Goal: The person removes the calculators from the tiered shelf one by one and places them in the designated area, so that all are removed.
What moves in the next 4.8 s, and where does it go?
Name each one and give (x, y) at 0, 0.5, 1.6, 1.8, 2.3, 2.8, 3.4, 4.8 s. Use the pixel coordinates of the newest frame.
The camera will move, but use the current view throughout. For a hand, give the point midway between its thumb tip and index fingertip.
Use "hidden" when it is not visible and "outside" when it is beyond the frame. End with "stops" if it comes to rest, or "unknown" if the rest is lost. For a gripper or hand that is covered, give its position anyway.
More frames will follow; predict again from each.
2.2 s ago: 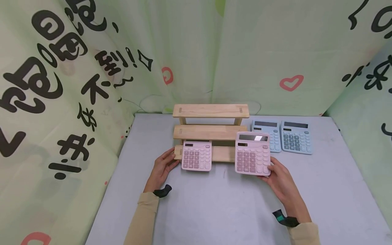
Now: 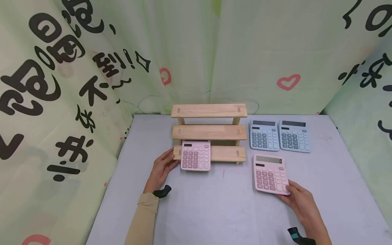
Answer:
right hand: (290, 180) (289, 181) (287, 183) (287, 183) (290, 180) (275, 166) (250, 165) (215, 163)

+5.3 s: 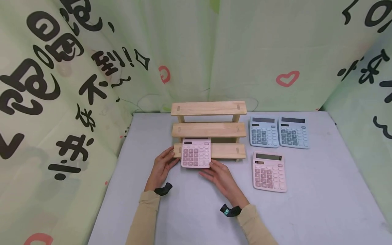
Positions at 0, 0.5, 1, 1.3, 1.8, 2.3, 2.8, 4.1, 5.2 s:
pink calculator: (196, 152) (196, 152) (198, 154) (200, 156) (203, 159) (209, 160) (224, 161) (283, 162) (307, 168)
right hand: (213, 160) (213, 159) (215, 162) (218, 164) (221, 167) (227, 169) (243, 169) (304, 172) (328, 179)

